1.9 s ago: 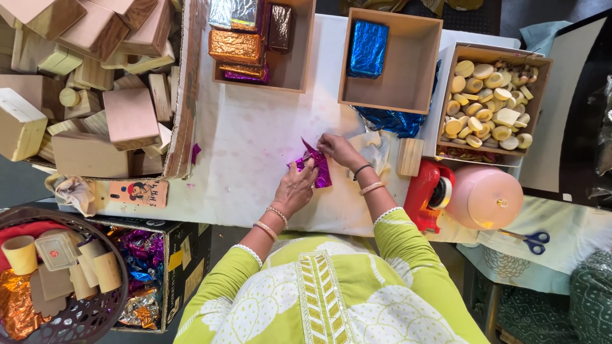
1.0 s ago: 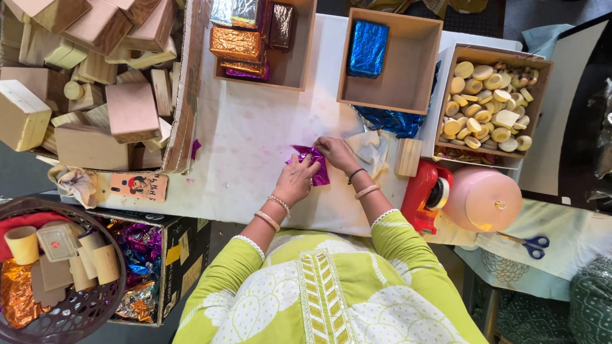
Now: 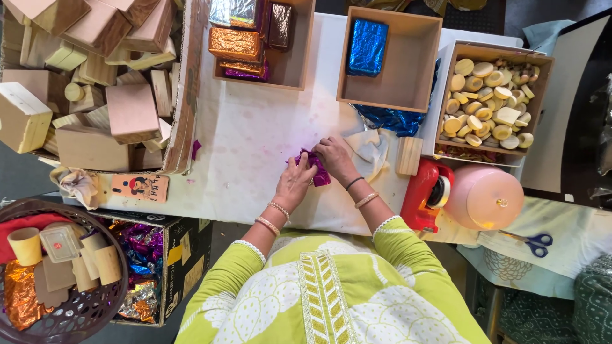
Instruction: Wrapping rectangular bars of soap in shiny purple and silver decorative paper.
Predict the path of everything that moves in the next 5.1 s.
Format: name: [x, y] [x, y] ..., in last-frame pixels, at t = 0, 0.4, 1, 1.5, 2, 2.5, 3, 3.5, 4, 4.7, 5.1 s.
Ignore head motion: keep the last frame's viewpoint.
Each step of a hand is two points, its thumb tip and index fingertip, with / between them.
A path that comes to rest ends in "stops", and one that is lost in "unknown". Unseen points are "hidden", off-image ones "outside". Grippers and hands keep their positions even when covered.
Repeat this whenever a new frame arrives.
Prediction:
left hand: [305, 177]/[313, 168] [303, 175]/[310, 171] [305, 180]/[312, 168] [304, 179]/[313, 159] [299, 178]/[313, 154] [301, 179]/[312, 160] [303, 180]/[314, 165] [303, 181]/[315, 166] [303, 181]/[312, 168] [304, 183]/[317, 166] [308, 181]/[314, 156]
right hand: [316, 153]/[314, 152] [323, 168]/[314, 157] [331, 161]/[326, 152] [326, 154]/[323, 150] [321, 157]/[312, 149] [321, 159]/[318, 155] [324, 173]/[327, 170] [318, 174]/[326, 165] [318, 180]/[326, 163] [325, 188]/[321, 169] [324, 186]/[325, 173]

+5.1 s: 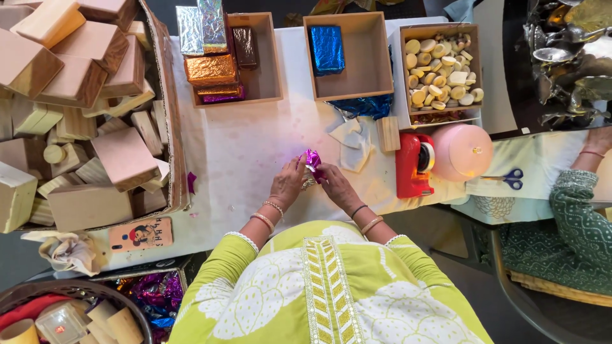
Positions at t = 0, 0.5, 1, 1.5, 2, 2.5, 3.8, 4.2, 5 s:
left hand: [304, 180]/[304, 154] [298, 159]/[296, 157] [299, 157]/[296, 157] [306, 167]/[305, 164] [301, 159]/[300, 159] [295, 154]/[295, 155] [297, 154]/[298, 153] [302, 159]/[304, 155] [308, 175]/[311, 168]
right hand: [320, 180]/[318, 167] [321, 184]/[314, 174] [319, 186]/[311, 174] [317, 185]/[311, 173] [317, 187]/[310, 173] [319, 167]/[320, 157] [314, 166]/[307, 160] [315, 166]/[312, 151] [314, 164]/[309, 157]

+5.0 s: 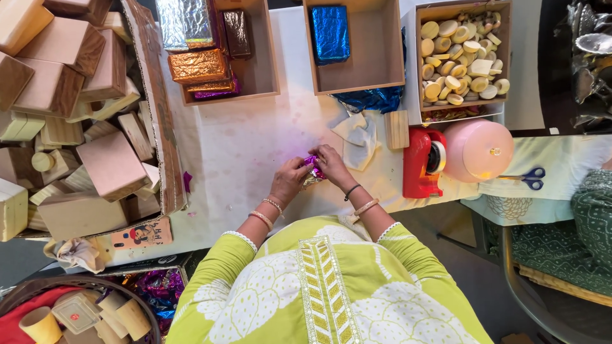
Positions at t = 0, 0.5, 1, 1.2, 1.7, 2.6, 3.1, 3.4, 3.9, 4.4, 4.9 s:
bar in shiny purple foil: [309, 169] [307, 169] [306, 168] [305, 168] [303, 169] [299, 155] stops
left hand: [308, 174]/[312, 166] [303, 181]/[309, 167] [304, 177]/[307, 169] [304, 181]/[307, 170] [304, 189]/[308, 171] [296, 168]/[304, 155] stops
right hand: [316, 160]/[311, 152] [322, 158]/[325, 152] [318, 187]/[313, 175] [317, 191]/[311, 179] [319, 185]/[317, 174] [317, 167]/[315, 161] [315, 168]/[319, 165] [321, 160]/[309, 144] [327, 149]/[321, 140] [328, 142]/[322, 140] [324, 138]/[319, 134]

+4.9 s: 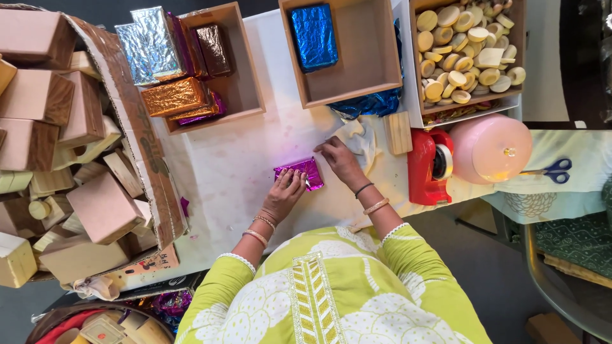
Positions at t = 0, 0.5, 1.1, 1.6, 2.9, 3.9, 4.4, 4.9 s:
bar in shiny purple foil: [299, 175] [299, 176] [298, 177] [298, 178] [297, 178] [303, 170] [303, 166] [305, 163]
left hand: [297, 188]/[303, 174] [297, 189]/[303, 175] [297, 189]/[302, 176] [296, 190]/[302, 176] [295, 190]/[301, 175] [300, 182]/[308, 169] [298, 178]/[306, 166] [303, 175]/[308, 164]
right hand: [323, 154]/[317, 151] [316, 157]/[315, 154] [314, 158]/[311, 157] [311, 159]/[310, 157] [319, 160]/[314, 158] [466, 186]/[470, 182] [445, 183]/[449, 184] [452, 188]/[456, 189]

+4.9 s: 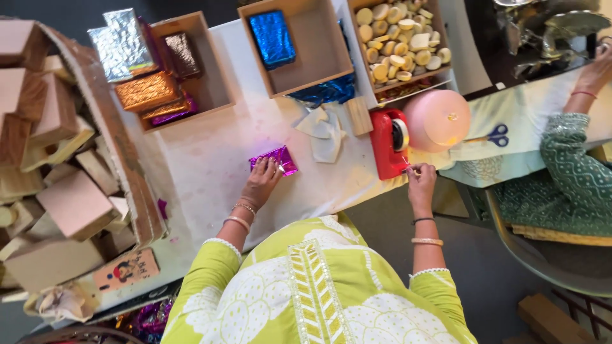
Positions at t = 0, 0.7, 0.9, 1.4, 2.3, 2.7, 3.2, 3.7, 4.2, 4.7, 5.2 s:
left hand: [273, 175]/[276, 164] [275, 174]/[279, 164] [275, 173]/[278, 165] [277, 174]/[280, 167] [280, 176]/[280, 168] [279, 175]/[280, 167] [278, 176]/[278, 166] [271, 179]/[249, 162] [264, 176]/[254, 169] [257, 173]/[252, 170] [257, 171]/[252, 167]
right hand: [408, 168]/[412, 168] [413, 174]/[419, 175] [412, 173]/[414, 173] [330, 176]/[331, 175] [282, 162]/[289, 152] [288, 164]/[297, 152] [281, 155]/[281, 149] [271, 168]/[269, 156] [271, 175]/[271, 162] [274, 164]/[271, 159] [273, 163]/[272, 158]

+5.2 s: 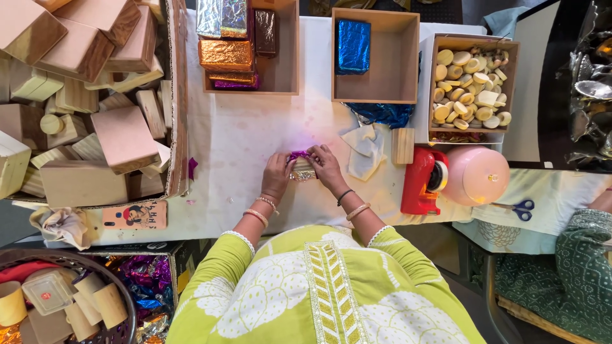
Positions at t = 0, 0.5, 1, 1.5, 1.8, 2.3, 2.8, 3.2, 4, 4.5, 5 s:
left hand: [293, 160]/[289, 155] [295, 161]/[289, 156] [291, 156]/[287, 156] [293, 157]/[291, 155] [282, 148]/[279, 149] [286, 158]/[284, 155] [299, 170]/[303, 160] [302, 187]/[308, 167] [302, 181]/[307, 158] [301, 186]/[307, 164] [299, 189]/[302, 176]
right hand: [307, 158]/[308, 154] [308, 157]/[309, 153] [308, 156]/[310, 152] [308, 157]/[310, 153] [308, 155]/[310, 151] [306, 161]/[310, 159] [316, 152]/[316, 148] [309, 160]/[307, 152] [317, 154]/[316, 147] [309, 161]/[302, 152] [304, 169]/[295, 161]

